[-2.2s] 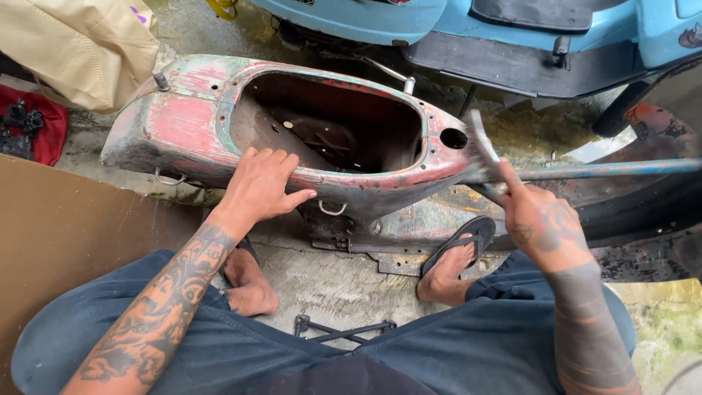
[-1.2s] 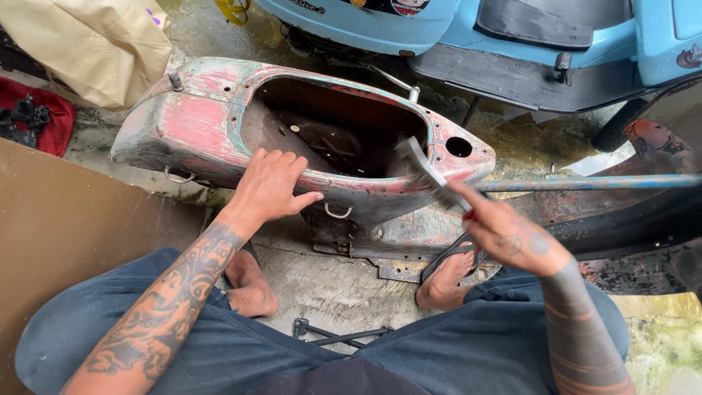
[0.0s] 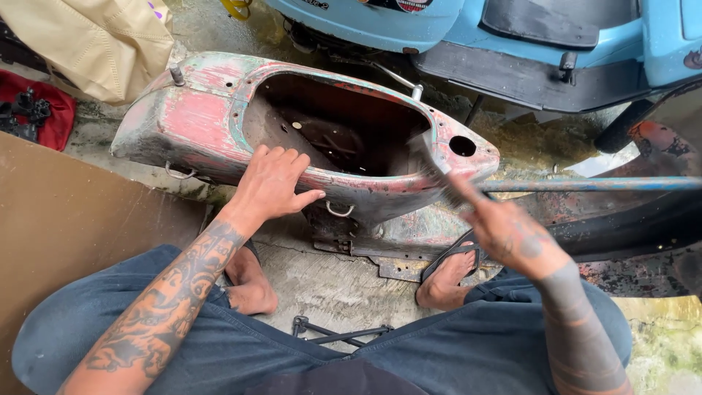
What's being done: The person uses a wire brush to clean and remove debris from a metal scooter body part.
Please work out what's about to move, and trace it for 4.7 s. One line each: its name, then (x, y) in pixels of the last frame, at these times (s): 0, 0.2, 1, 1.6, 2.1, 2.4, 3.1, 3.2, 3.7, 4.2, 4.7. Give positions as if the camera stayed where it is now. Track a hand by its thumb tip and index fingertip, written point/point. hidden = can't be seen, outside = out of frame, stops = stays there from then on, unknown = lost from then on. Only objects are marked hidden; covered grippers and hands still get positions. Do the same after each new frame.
wire brush with red handle: (452, 184) (476, 191) (451, 117) (463, 135) (456, 125) (498, 184) (484, 155) (463, 157) (449, 167) (453, 162) (441, 171)
right hand: (469, 214)/(457, 168) (491, 221)/(478, 177) (456, 152)/(450, 112) (468, 162)/(454, 117) (458, 158)/(457, 114) (509, 199)/(489, 160) (506, 162)/(483, 145) (475, 163)/(462, 152) (441, 174)/(446, 166) (449, 168)/(452, 162) (438, 172)/(443, 171)

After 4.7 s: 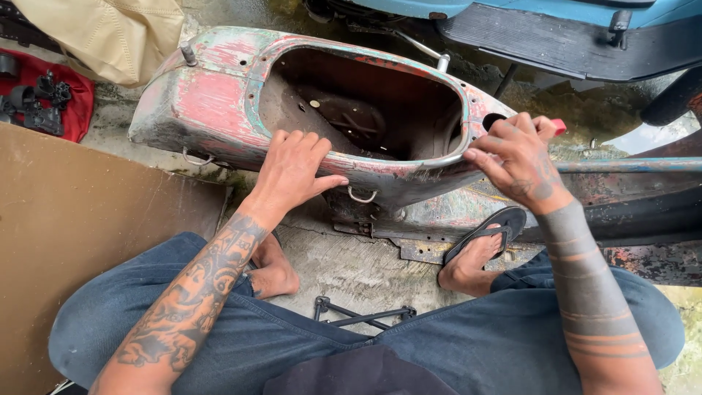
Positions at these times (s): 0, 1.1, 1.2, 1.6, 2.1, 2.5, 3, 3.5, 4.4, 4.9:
wire brush with red handle: (469, 154) (491, 141) (491, 145) (523, 130) (535, 122) (552, 115) (519, 121) (504, 155) (542, 157) (529, 167)
left hand: (344, 179)/(323, 155) (448, 145)/(429, 142) (449, 148)/(433, 144) (425, 145)/(409, 133) (324, 164)/(306, 143) (329, 165)/(305, 146) stops
right hand: (466, 154)/(472, 153) (513, 121)/(529, 142) (513, 118)/(530, 150) (561, 103)/(575, 127) (581, 104)/(594, 118) (604, 98)/(616, 135) (530, 151)/(554, 153) (528, 179)/(534, 183) (562, 179)/(574, 196) (547, 188)/(557, 211)

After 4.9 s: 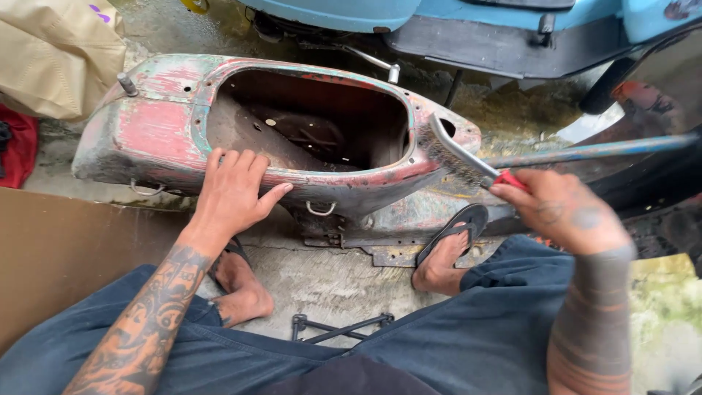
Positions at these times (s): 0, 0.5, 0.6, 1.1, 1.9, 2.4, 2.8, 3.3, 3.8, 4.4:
wire brush with red handle: (478, 166) (491, 178) (478, 159) (459, 189) (409, 224) (380, 236) (372, 242) (373, 240) (390, 228) (451, 193)
left hand: (289, 187)/(264, 165) (290, 189)/(264, 168) (290, 188)/(262, 169) (289, 187)/(260, 176) (298, 186)/(262, 180) (298, 190)/(262, 181) (293, 189)/(259, 182) (297, 197)/(263, 184) stops
right hand: (496, 184)/(510, 206) (508, 203)/(522, 227) (477, 194)/(492, 206) (447, 232)/(451, 222) (389, 254)/(390, 247) (358, 253)/(358, 254) (348, 268)/(349, 271) (346, 263)/(348, 265) (359, 245)/(353, 253) (414, 210)/(408, 216)

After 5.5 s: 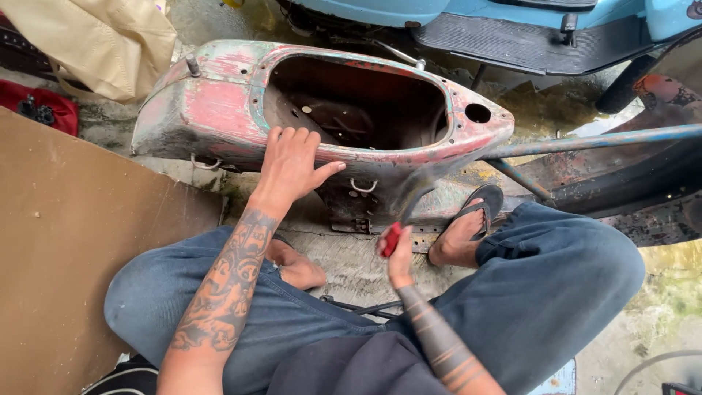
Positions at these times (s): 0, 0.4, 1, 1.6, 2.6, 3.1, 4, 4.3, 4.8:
wire brush with red handle: (408, 206) (417, 201) (402, 218) (415, 194) (394, 189) (393, 198) (394, 207) (407, 192) (405, 205)
right hand: (412, 225)/(383, 237) (415, 217)/(392, 232) (408, 229)/(381, 250) (424, 204)/(393, 226) (399, 204)/(379, 226) (390, 211)/(386, 236) (396, 221)/(391, 242) (410, 203)/(390, 222) (406, 218)/(396, 238)

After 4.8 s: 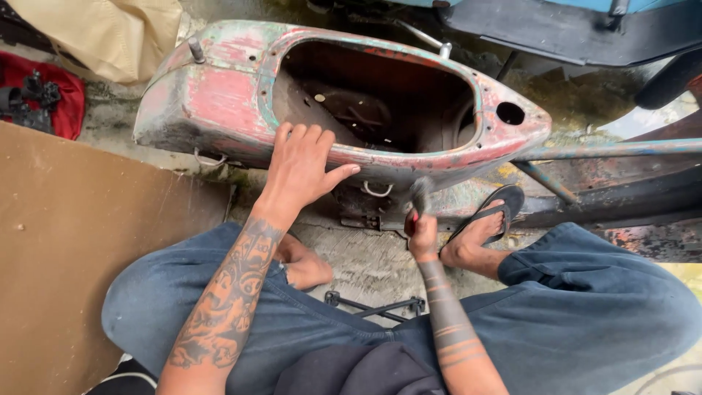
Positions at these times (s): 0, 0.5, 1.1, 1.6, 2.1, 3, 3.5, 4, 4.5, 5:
right hand: (421, 217)/(409, 236) (420, 215)/(411, 233) (417, 218)/(401, 239) (415, 219)/(400, 241) (416, 220)/(399, 242) (414, 219)/(402, 245) (415, 218)/(402, 241) (420, 218)/(401, 239) (428, 210)/(408, 234) (432, 207)/(410, 232)

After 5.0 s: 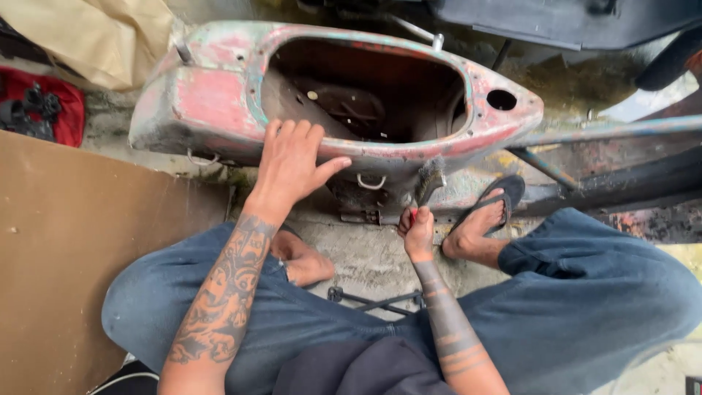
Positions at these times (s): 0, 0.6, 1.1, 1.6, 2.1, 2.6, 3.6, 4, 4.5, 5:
wire brush with red handle: (426, 191) (408, 202) (428, 189) (425, 196) (416, 197) (413, 190) (404, 217) (424, 241) (432, 219) (428, 226)
right hand: (429, 202)/(409, 228) (408, 209)/(402, 234) (428, 197)/(413, 224) (426, 205)/(414, 232) (419, 206)/(411, 232) (417, 202)/(402, 231) (408, 230)/(397, 265) (417, 274)/(418, 276) (423, 257)/(436, 228) (422, 260)/(432, 232)

